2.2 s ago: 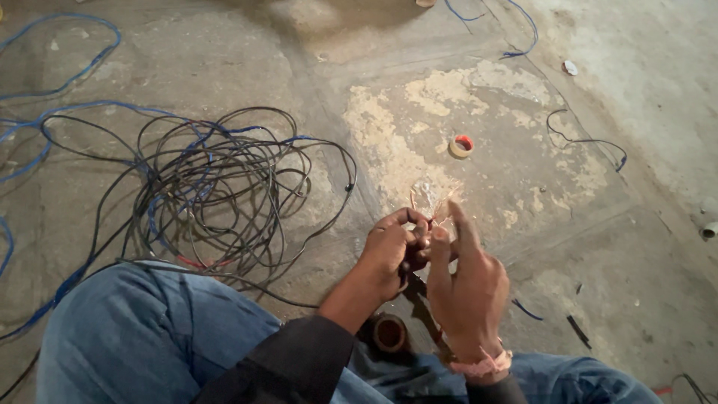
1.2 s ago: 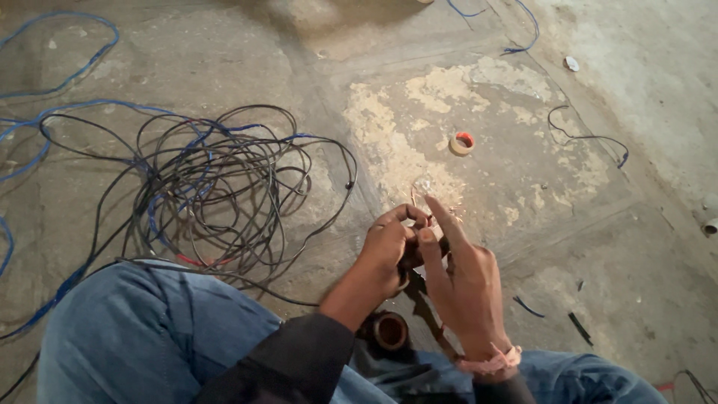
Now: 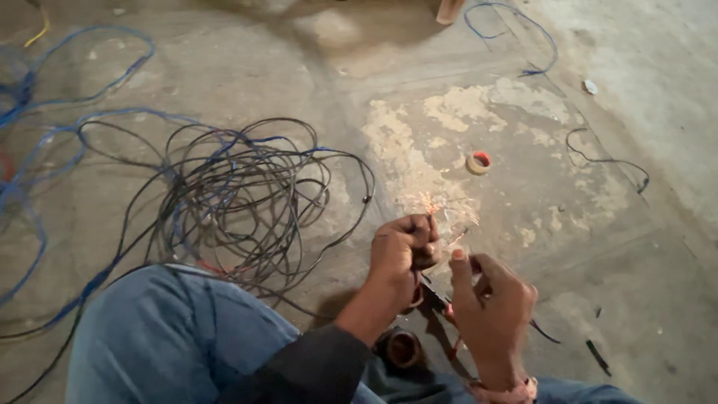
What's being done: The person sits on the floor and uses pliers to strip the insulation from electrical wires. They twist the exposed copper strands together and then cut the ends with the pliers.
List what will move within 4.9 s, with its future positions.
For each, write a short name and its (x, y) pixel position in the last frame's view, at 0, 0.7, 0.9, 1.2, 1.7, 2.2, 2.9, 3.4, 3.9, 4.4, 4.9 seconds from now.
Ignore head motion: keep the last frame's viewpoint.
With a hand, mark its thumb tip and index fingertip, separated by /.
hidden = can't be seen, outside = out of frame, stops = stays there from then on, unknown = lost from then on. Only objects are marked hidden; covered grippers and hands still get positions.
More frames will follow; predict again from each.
black wire with stripped copper end: (432, 222) (430, 228) (429, 230) (449, 237) (531, 239) (459, 233) (452, 237) (455, 234) (442, 237) (442, 239) (442, 247)
left hand: (433, 225)/(430, 231) (433, 227)/(431, 225) (436, 232)/(436, 220) (453, 236)/(457, 228) (465, 346)/(453, 348) (420, 216)/(420, 216) (451, 232)/(449, 220) (445, 226)/(444, 225) (433, 211)/(436, 212) (429, 219)/(431, 219) (427, 225)/(428, 223)
right hand: (458, 255)/(463, 264) (438, 269)/(429, 272) (436, 266)/(429, 264) (440, 262)/(434, 259) (518, 247)/(506, 239) (452, 257)/(437, 243) (459, 257)/(437, 257) (463, 255)/(442, 255) (451, 258)/(432, 260) (451, 265)/(429, 266) (448, 273)/(429, 270)

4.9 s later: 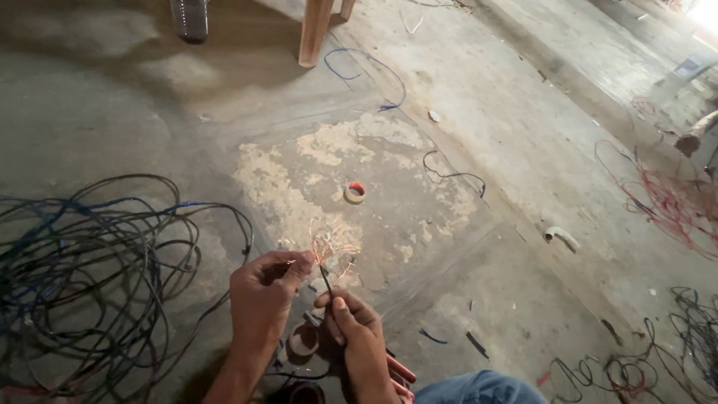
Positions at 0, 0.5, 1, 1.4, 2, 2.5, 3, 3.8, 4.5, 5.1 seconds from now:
black wire with stripped copper end: (325, 277) (321, 280) (331, 269) (327, 273) (324, 284) (343, 278) (322, 283) (331, 279) stops
left hand: (307, 259)/(309, 257) (307, 261)/(306, 259) (313, 262)/(314, 261) (311, 257)/(305, 252) (314, 262)/(311, 261) (297, 260)/(292, 252) (306, 253)/(302, 241) (300, 239)/(286, 233) (309, 255)/(294, 243) (311, 255)/(293, 243)
right hand: (336, 300)/(318, 303) (332, 299)/(315, 305) (341, 287)/(322, 290) (340, 294)/(322, 296) (338, 302)/(320, 307) (353, 297)/(332, 297) (336, 301)/(318, 306) (348, 304)/(330, 305) stops

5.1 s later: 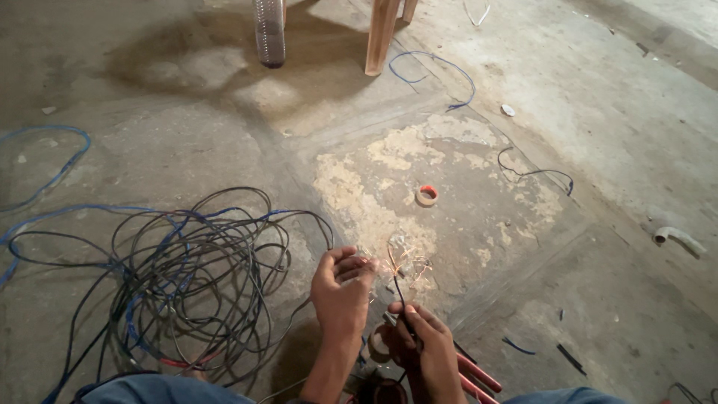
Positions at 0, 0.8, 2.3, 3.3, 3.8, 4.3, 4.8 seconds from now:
black wire with stripped copper end: (398, 291) (403, 287) (416, 282) (395, 286) (388, 286) (380, 286) (369, 279)
left hand: (374, 263)/(357, 251) (380, 261)/(363, 249) (417, 292)/(416, 289) (385, 264)/(397, 265) (374, 263)/(384, 261) (363, 258)/(373, 256) (354, 253)/(361, 254)
right hand: (412, 309)/(393, 309) (416, 304)/(396, 306) (424, 305)/(407, 298) (409, 303)/(400, 326) (399, 302)/(391, 330) (395, 303)/(388, 333) (389, 307)/(387, 337)

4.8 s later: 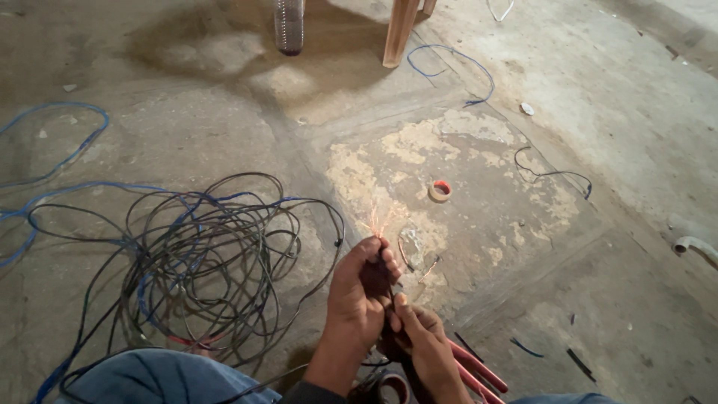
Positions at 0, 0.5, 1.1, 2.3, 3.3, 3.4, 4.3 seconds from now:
black wire with stripped copper end: (385, 269) (372, 259) (357, 259) (365, 256) (401, 270) (404, 274) (398, 282)
left hand: (372, 242)/(379, 244) (360, 235)/(367, 238) (345, 228)/(348, 228) (360, 224)/(368, 219) (391, 278)/(399, 273) (389, 284)/(398, 279) (396, 283)/(394, 280)
right hand: (403, 299)/(399, 329) (392, 305)/(392, 336) (379, 315)/(379, 347) (384, 317)/(371, 331) (438, 297)/(435, 257) (440, 295)/(425, 262) (419, 291)/(418, 278)

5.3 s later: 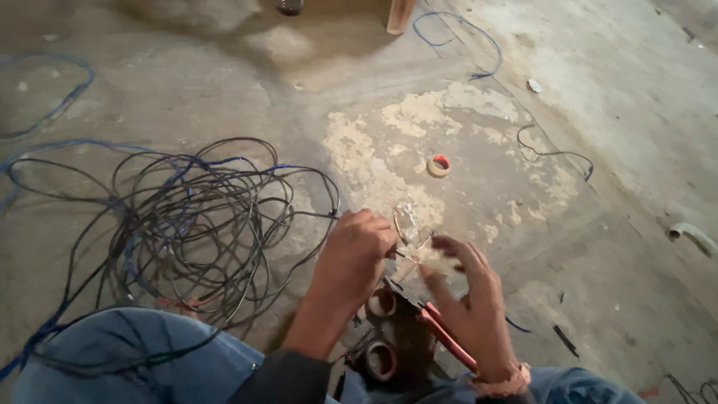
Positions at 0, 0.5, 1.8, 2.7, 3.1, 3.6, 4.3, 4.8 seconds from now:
left hand: (376, 244)/(387, 249) (385, 258)/(397, 253) (381, 244)/(394, 244) (379, 248)/(393, 246) (379, 240)/(396, 240) (377, 252)/(389, 248) (375, 238)/(393, 234) (378, 237)/(393, 235)
right hand: (428, 271)/(437, 241) (426, 267)/(429, 255) (450, 256)/(426, 265) (433, 268)/(438, 254) (432, 262)/(440, 257) (434, 261)/(439, 260) (439, 251)/(434, 269) (427, 258)/(431, 245)

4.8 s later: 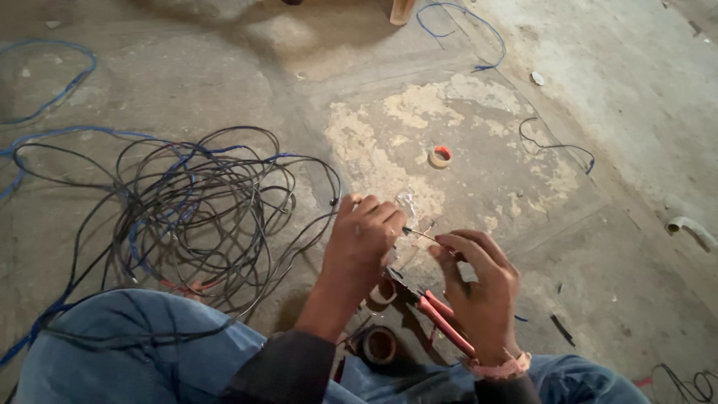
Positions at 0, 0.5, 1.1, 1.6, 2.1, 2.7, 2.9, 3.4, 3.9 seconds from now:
left hand: (384, 226)/(399, 225) (385, 219)/(397, 218) (383, 221)/(388, 220) (373, 219)/(383, 216) (376, 232)/(387, 226) (379, 234)/(392, 229) (381, 231)/(390, 227) (384, 237)/(394, 230) (380, 219)/(391, 221)
right hand: (434, 248)/(437, 235) (444, 245)/(435, 257) (421, 263)/(438, 229) (436, 244)/(432, 249) (482, 237)/(440, 262) (454, 244)/(449, 253) (455, 251)/(456, 261) (449, 249)/(454, 246) (440, 248)/(442, 265)

